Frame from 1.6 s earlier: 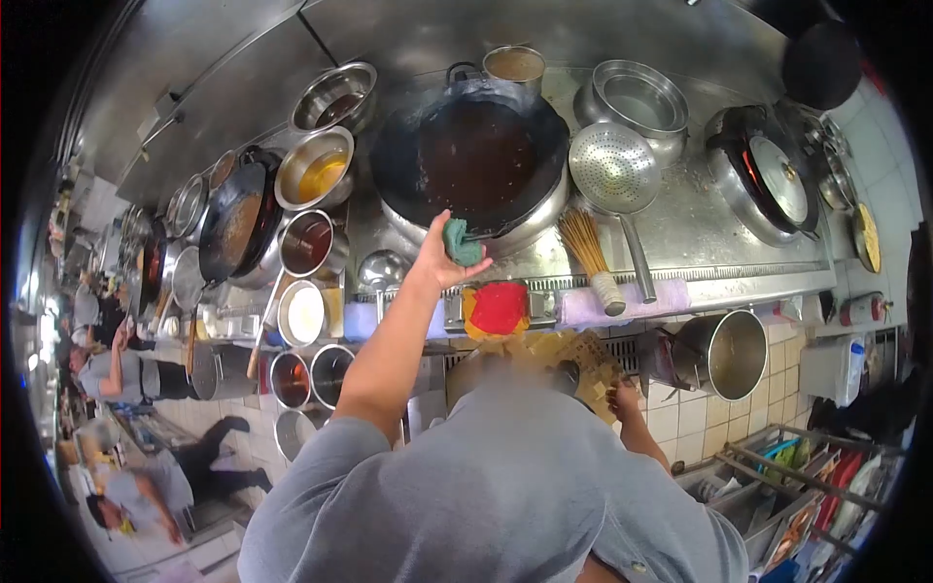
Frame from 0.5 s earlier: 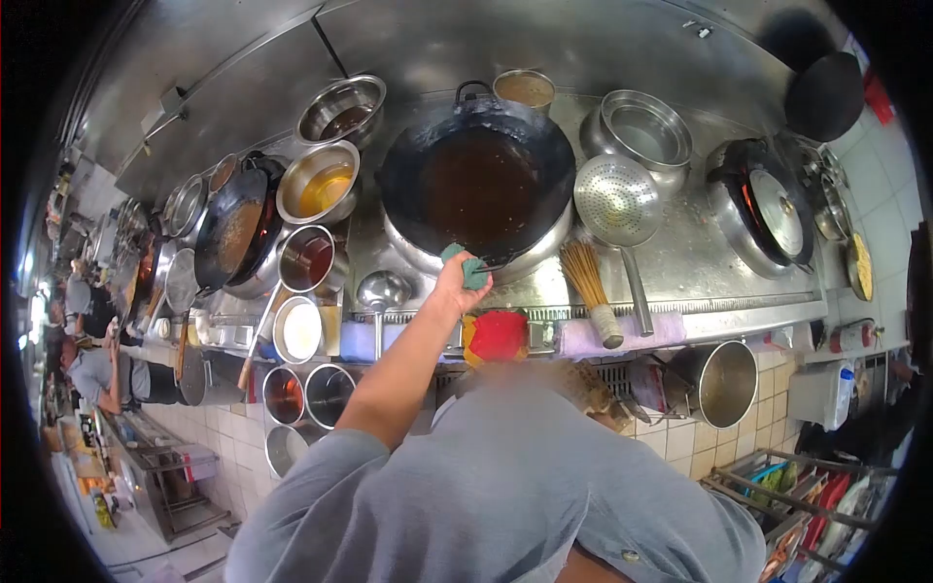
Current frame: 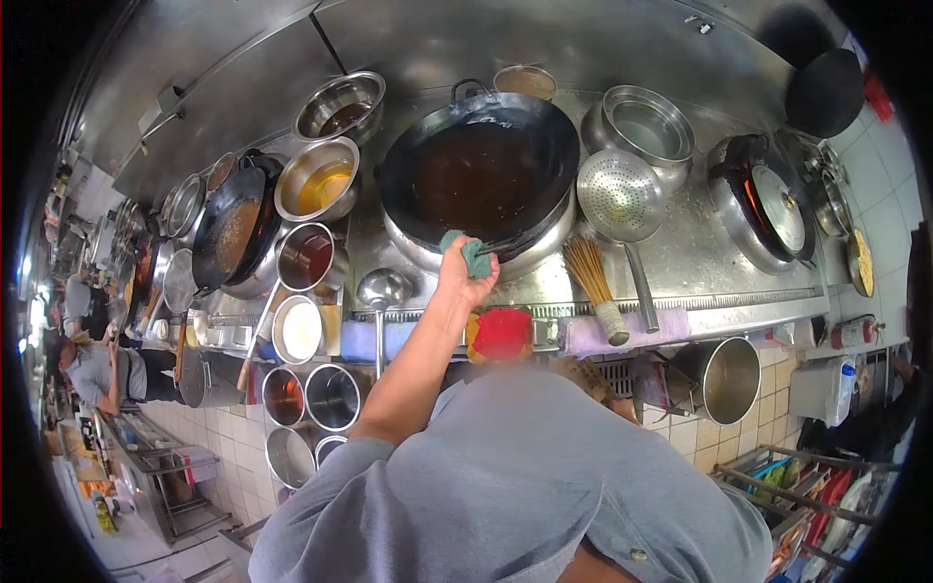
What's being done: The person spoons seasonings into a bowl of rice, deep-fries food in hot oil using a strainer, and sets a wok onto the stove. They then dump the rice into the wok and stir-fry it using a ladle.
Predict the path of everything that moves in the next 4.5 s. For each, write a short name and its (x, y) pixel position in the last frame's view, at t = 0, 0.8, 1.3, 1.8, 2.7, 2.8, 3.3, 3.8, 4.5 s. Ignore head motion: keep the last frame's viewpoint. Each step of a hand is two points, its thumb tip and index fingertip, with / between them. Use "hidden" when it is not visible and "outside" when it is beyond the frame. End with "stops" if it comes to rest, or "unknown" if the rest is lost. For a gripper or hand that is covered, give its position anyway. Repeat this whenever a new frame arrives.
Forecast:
black wok: (478, 172) (316, 127) (252, 136) (247, 127) (246, 112) (249, 111) (256, 100) (328, 118) (484, 184)
green cloth: (471, 255) (325, 184) (260, 177) (242, 163) (227, 147) (227, 145) (243, 129) (306, 192) (471, 263)
left hand: (468, 236)/(474, 241) (316, 167)/(328, 168) (254, 161)/(262, 162) (238, 146)/(243, 152) (237, 131)/(236, 146) (240, 130)/(238, 147) (259, 122)/(238, 146) (289, 172)/(304, 171) (462, 238)/(475, 252)
right hand: (601, 399)/(596, 400) (580, 402)/(576, 404) (582, 399)/(579, 402) (584, 406)/(582, 410) (586, 416)/(582, 417) (586, 417)/(582, 418) (589, 416)/(585, 417) (612, 422)/(608, 423) (625, 432)/(627, 428)

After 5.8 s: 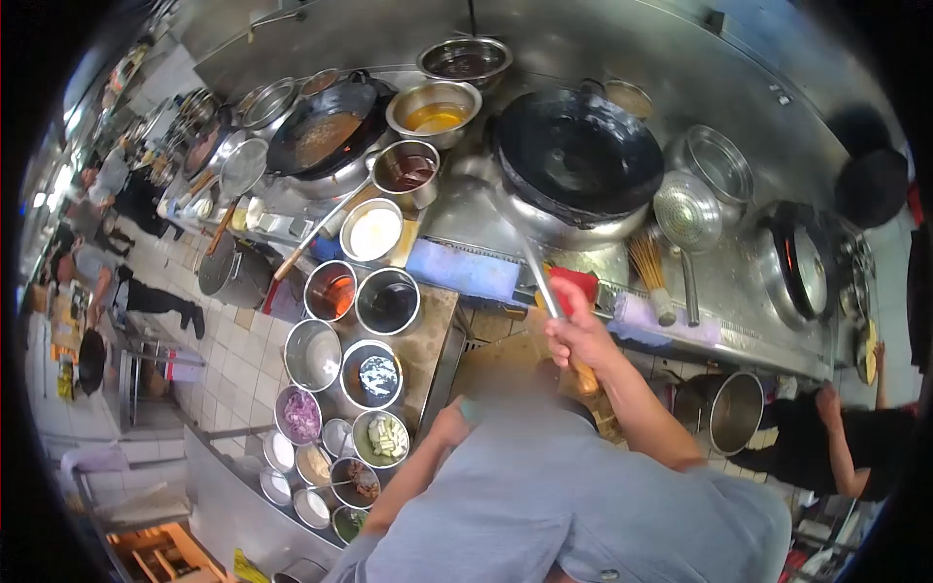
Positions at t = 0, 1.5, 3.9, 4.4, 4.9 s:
green cloth: (469, 411) (452, 412) (565, 288) stops
long steel ladle with wooden grip: (534, 270) (578, 156) hidden (667, 180) (686, 212)
steel rice bowl: hidden hidden outside (786, 356) (578, 168)
mound of white rice: hidden hidden outside (447, 417) (524, 174)
left hand: (476, 421)/(467, 403) (464, 417)/(464, 415) outside (495, 476)/(474, 461) (502, 172)/(502, 167)
right hand: (549, 324)/(550, 291) (598, 193)/(591, 192) (570, 81)/(576, 89) (686, 215)/(677, 210) (725, 297)/(731, 268)

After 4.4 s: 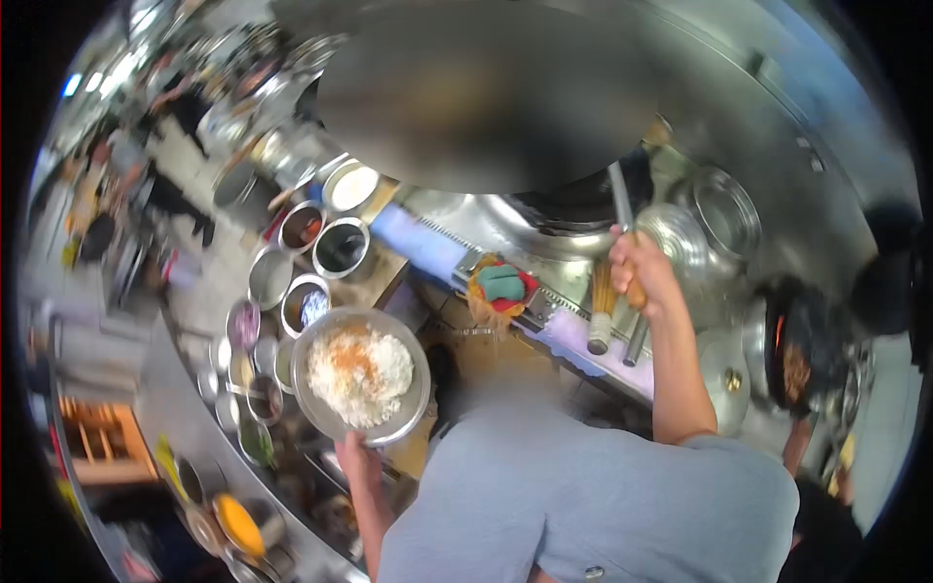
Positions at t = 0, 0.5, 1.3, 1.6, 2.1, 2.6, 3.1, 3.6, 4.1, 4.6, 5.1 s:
black wok: (569, 189) (569, 189) (569, 189) (569, 189) (569, 189) (569, 189) (569, 189) (569, 189) (569, 189) (569, 189) (554, 159)
long steel ladle with wooden grip: (621, 201) (637, 240) (590, 198) (597, 196) (643, 178) (626, 212) (592, 197) (598, 222) (598, 222) (589, 205) (589, 187)
steel rice bowl: (360, 376) (501, 164) (552, 98) (548, 74) (508, 75) (330, 453) outside outside hidden hidden hidden
mound of white rice: (360, 375) (491, 168) (568, 155) (558, 166) (558, 166) (558, 166) (558, 166) (558, 166) (558, 166) (558, 166) (555, 158)
left hand: (363, 436)/(353, 417) (449, 159)/(454, 155) (525, 102)/(543, 76) (512, 76)/(537, 51) (486, 99)/(467, 62) (334, 497)/(318, 484) outside (359, 436)/(358, 431) (375, 438)/(375, 439) (502, 303)/(491, 268) (542, 226)/(536, 211)
right hand: (622, 240)/(616, 234) (650, 346)/(668, 315) (591, 245)/(582, 244) (595, 259)/(607, 248) (645, 284)/(661, 254) (670, 277)/(664, 253) (618, 239)/(611, 210) (526, 572)/outside (660, 473)/(669, 473) (627, 257)/(641, 239) (592, 258)/(609, 233)

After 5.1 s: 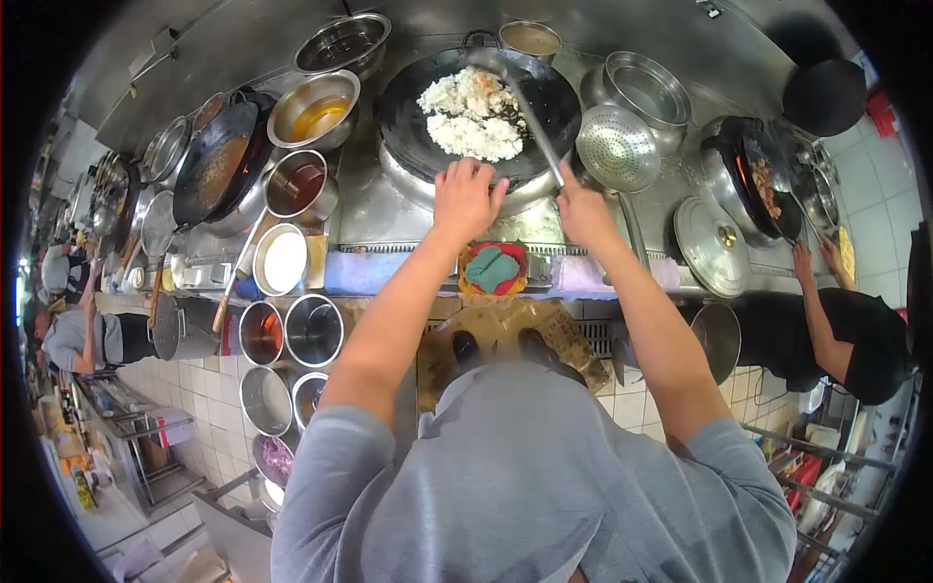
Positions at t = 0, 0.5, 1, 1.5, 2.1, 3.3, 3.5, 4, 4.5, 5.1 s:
long steel ladle with wooden grip: (534, 128) (539, 136) (578, 201) (533, 143) (540, 165) (554, 117) (518, 124) (564, 137) (521, 158) (509, 118)
mound of white rice: (471, 114) (466, 120) (466, 122) (469, 73) (467, 126) (459, 108) (460, 115) (464, 109) (472, 107) (475, 106)
left hand: (508, 190)/(491, 178) (508, 184)/(499, 186) (517, 201)/(510, 201) (525, 240)/(516, 241) (527, 210)/(516, 215) (506, 187)/(494, 188) stops
right hand: (569, 197)/(572, 164) (575, 200)/(576, 174) (671, 315)/(659, 259) (597, 221)/(585, 188) (623, 234)/(607, 205) (596, 184)/(594, 170) (558, 180)/(561, 165) (601, 206)/(601, 194) (559, 202)/(559, 192) (537, 156)/(539, 150)

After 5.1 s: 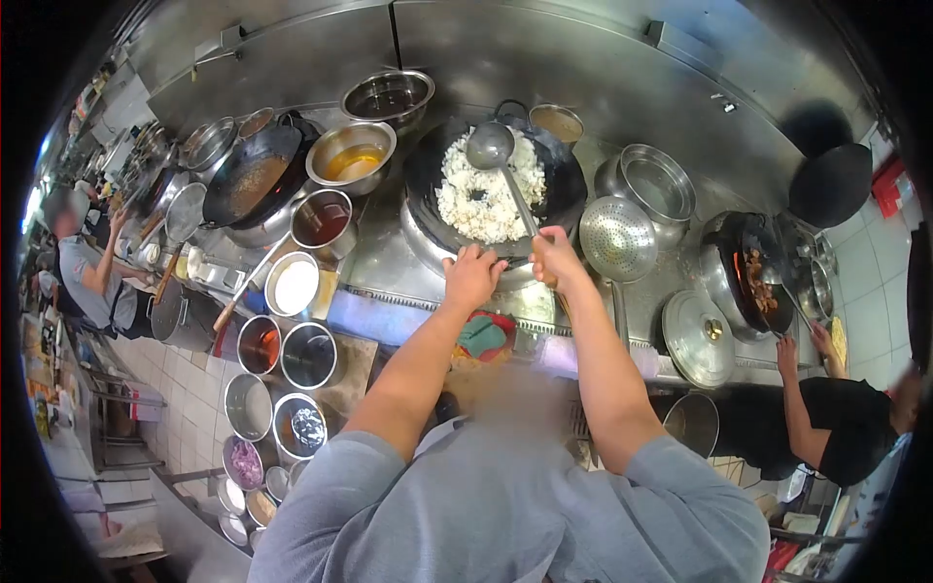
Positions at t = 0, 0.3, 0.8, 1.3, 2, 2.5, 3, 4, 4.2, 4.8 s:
black wok: (494, 187) (496, 189) (497, 200) (497, 200) (497, 200) (491, 194) (488, 185) (477, 204) (488, 214) (491, 189)
green cloth: (483, 335) (483, 335) (496, 336) (407, 318) hidden hidden hidden hidden (396, 320) (396, 320)
long steel ladle with wooden grip: (519, 201) (531, 210) (576, 251) (595, 266) (577, 199) (563, 247) (540, 254) (562, 303) (527, 239) (543, 181)
red and yellow cloth: (487, 340) (487, 340) (487, 340) (487, 340) (447, 307) (499, 268) (500, 271) (509, 276) (511, 315) (514, 265)
mound of white rice: (491, 185) (491, 187) (496, 197) (496, 197) (496, 197) (489, 219) (466, 197) (421, 235) (473, 170) (488, 177)
left hand: (504, 264)/(494, 261) (505, 267)/(496, 260) (486, 347)/(487, 313) (413, 332)/(401, 296) (428, 291)/(440, 286) (506, 277)/(511, 255) (511, 269)/(498, 270) (519, 288)/(499, 284) (519, 321)/(505, 316) (515, 268)/(500, 266)
right hand: (538, 239)/(541, 234) (543, 259)/(548, 250) (589, 316)/(596, 301) (613, 346)/(618, 327) (593, 256)/(595, 241) (597, 301)/(592, 271) (595, 362)/(595, 317) (651, 383)/(638, 345) (579, 313)/(574, 285) (588, 115)/(590, 134)

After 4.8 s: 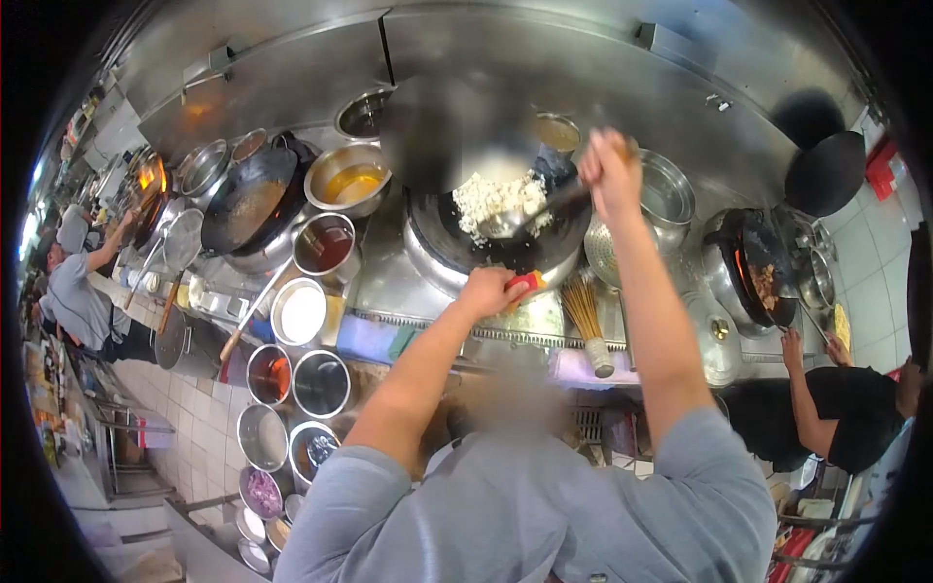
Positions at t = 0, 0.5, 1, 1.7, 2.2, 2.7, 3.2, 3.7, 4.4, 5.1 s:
long steel ladle with wooden grip: (554, 203) (559, 153) (558, 152) (558, 185) (550, 163) (563, 154) (561, 203) (559, 177) (539, 154) (576, 194)
red and yellow cloth: (525, 284) (533, 273) (537, 266) (512, 274) (500, 283) (503, 297) (505, 286) (518, 280) stops
mound of white rice: (499, 201) (516, 195) (518, 191) (475, 192) (466, 204) (485, 218) (468, 213) (503, 202) (497, 204) (492, 196)
right hand: (596, 133)/(599, 153) (573, 82)/(589, 106) (580, 74)/(593, 94) (611, 107)/(618, 129) (620, 99)/(617, 113) (604, 73)/(602, 90) (607, 144)/(613, 164) (595, 114)/(603, 137) (570, 74)/(582, 96) (597, 123)/(606, 149)

